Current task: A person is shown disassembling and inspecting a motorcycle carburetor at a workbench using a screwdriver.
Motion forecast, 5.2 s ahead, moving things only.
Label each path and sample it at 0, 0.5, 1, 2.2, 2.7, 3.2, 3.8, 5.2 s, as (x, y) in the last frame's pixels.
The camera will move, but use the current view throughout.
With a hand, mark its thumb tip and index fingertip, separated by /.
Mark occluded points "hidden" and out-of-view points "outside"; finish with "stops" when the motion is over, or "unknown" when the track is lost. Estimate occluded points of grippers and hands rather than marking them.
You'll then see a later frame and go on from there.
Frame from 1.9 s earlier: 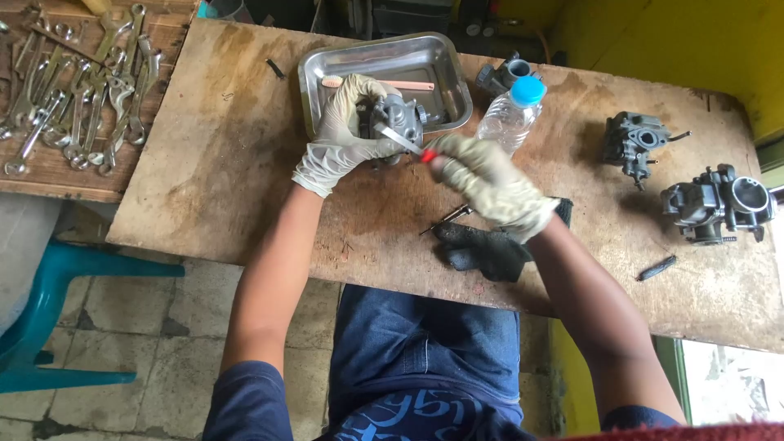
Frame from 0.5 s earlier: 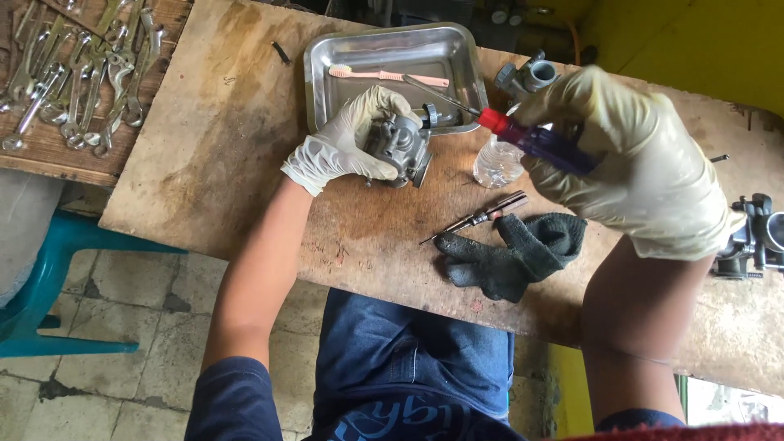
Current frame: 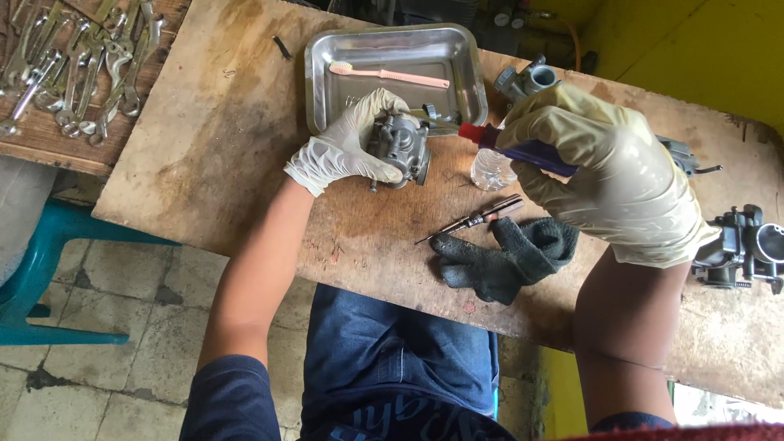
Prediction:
screwdriver with purple and red handle: (496, 138) (506, 140) (498, 144) (472, 145) (451, 139) (442, 133) (431, 126) (443, 129)
left hand: (397, 174)/(407, 117) (401, 178)/(407, 124) (401, 178)/(407, 125) (403, 179)/(408, 125) (399, 178)/(399, 107) (402, 179)/(403, 124) (412, 164)/(413, 124) (368, 100)/(401, 118)
right hand: (510, 140)/(505, 134) (541, 154)/(521, 154) (502, 113)/(545, 100) (477, 111)/(509, 101) (435, 91)/(456, 85) (441, 39)/(450, 86) (414, 62)/(450, 74) (448, 79)/(508, 133)

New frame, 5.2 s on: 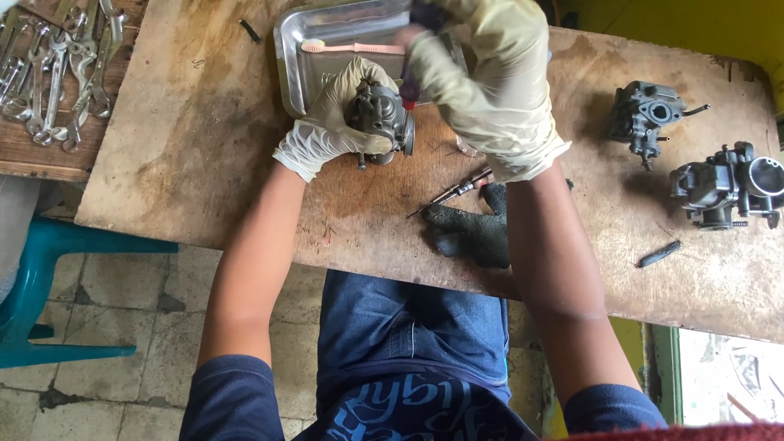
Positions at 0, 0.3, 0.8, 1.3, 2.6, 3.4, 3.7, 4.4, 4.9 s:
screwdriver with purple and red handle: (413, 76) (412, 77) (415, 72) (415, 71) (418, 72) (420, 73) (419, 71) (422, 72) (421, 59)
left hand: (343, 75)/(380, 91) (377, 110)/(368, 94) (364, 78)/(368, 88) (362, 81)/(368, 87) (368, 125)/(380, 86) (374, 99)/(368, 92) (378, 79)/(361, 89) (379, 100)/(369, 88) (376, 137)/(377, 90)
right hand: (412, 19)/(481, 71) (412, 18)/(405, 10) (416, 23)/(438, 58) (414, 28)/(440, 56) (427, 30)/(422, 22) (425, 31)/(447, 60) (416, 33)/outside (431, 28)/(413, 19) (399, 43)/(417, 18)

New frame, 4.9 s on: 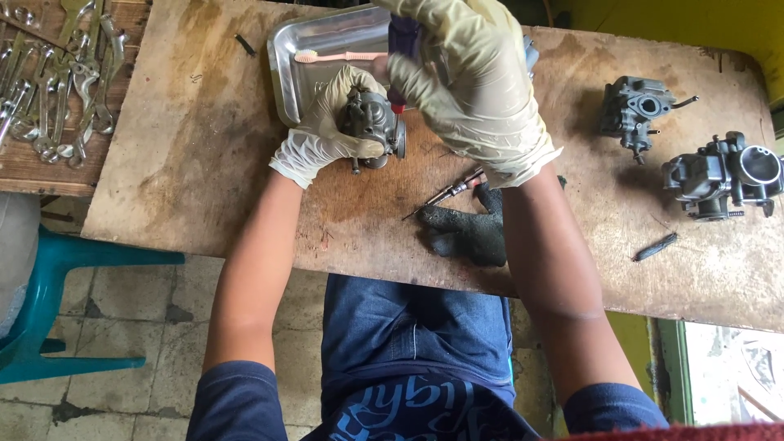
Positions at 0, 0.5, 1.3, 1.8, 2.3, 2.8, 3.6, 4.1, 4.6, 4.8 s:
left hand: (369, 142)/(368, 96) (376, 141)/(371, 97) (363, 82)/(354, 93) (340, 84)/(371, 107) (375, 154)/(376, 94) (380, 143)/(378, 99) (381, 145)/(373, 107) (379, 145)/(377, 109) (378, 146)/(377, 97) (381, 143)/(377, 104)
right hand: (378, 50)/(395, 25) (401, 36)/(382, 15) (395, 39)/(381, 1) (399, 43)/(385, 14) (408, 41)/(389, 3) (396, 54)/(383, 6) (370, 67)/outside (400, 40)/outside (396, 54)/outside (401, 41)/(378, 4)

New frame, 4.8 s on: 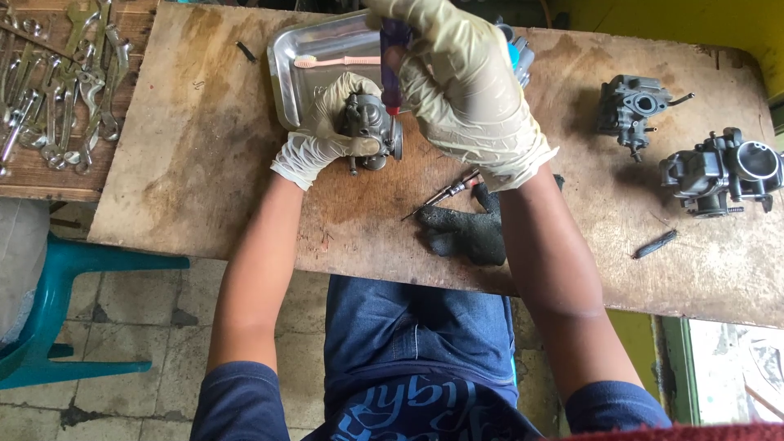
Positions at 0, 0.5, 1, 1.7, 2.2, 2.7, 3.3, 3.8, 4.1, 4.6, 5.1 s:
screwdriver with purple and red handle: (392, 78) (392, 64) (393, 79) (413, 66) (385, 89) (391, 88) (397, 77) (396, 76) (401, 73) (404, 71) (407, 67)
left hand: (379, 146)/(375, 107) (380, 145)/(377, 101) (373, 143)/(372, 105) (375, 134)/(375, 102) (377, 139)/(367, 105) (371, 122)/(343, 103) (374, 131)/(355, 106) stops
right hand: (393, 45)/(370, 10) (380, 51)/(372, 8) (407, 45)/(378, 5) (426, 13)/outside (387, 49)/(374, 7) (387, 43)/(402, 40) (400, 22)/(402, 5) (402, 22)/outside (403, 14)/(404, 6) (409, 11)/(416, 2) (409, 7)/(423, 5)

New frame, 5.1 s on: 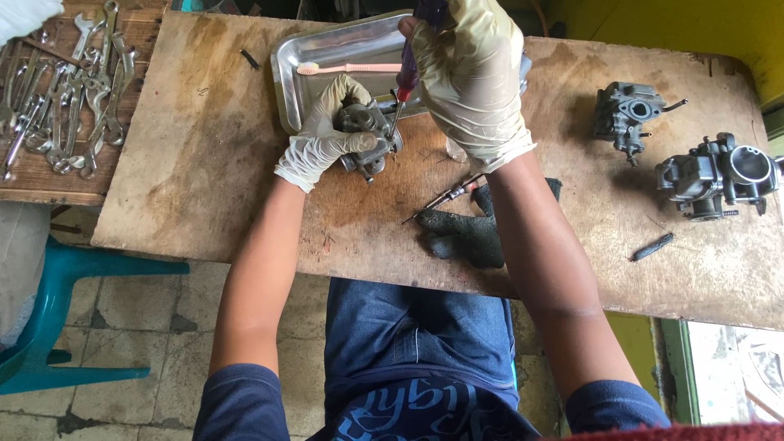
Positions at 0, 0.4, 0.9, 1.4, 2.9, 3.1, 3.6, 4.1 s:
screwdriver with purple and red handle: (408, 71) (408, 71) (397, 82) (394, 75) (412, 76) (462, 175) (476, 209) hidden
right hand: (410, 14)/(423, 11) (409, 14)/(425, 15) (386, 46)/(387, 14) (393, 47)/(385, 9) (435, 24)/(402, 2) (446, 45)/(406, 46) (390, 134)/(393, 128) (394, 133)/(410, 138)

